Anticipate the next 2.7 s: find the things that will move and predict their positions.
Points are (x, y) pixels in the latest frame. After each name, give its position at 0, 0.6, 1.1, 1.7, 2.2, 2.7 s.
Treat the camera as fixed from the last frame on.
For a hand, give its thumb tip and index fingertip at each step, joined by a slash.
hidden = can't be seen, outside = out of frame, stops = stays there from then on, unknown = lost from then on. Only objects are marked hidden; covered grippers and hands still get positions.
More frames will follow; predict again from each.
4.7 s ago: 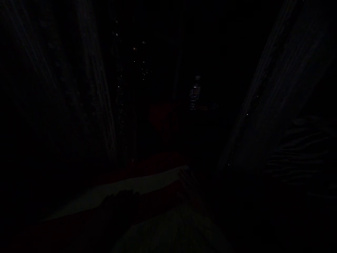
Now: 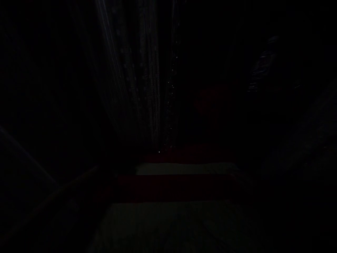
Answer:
red and pale green striped cloth: hidden (171, 205) (167, 205) (165, 206) (165, 205) (164, 210)

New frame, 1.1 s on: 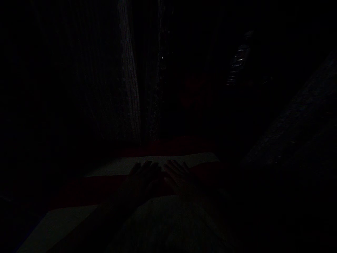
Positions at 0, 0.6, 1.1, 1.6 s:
red and pale green striped cloth: (147, 200) (146, 201) (145, 200) (143, 205)
left hand: (157, 180)/(161, 170) (153, 178)/(154, 175) (165, 187)/(171, 173) (164, 192)/(168, 177)
right hand: (166, 179)/(164, 167) (175, 169)/(176, 171) (169, 179)/(167, 166) (168, 187)/(166, 169)

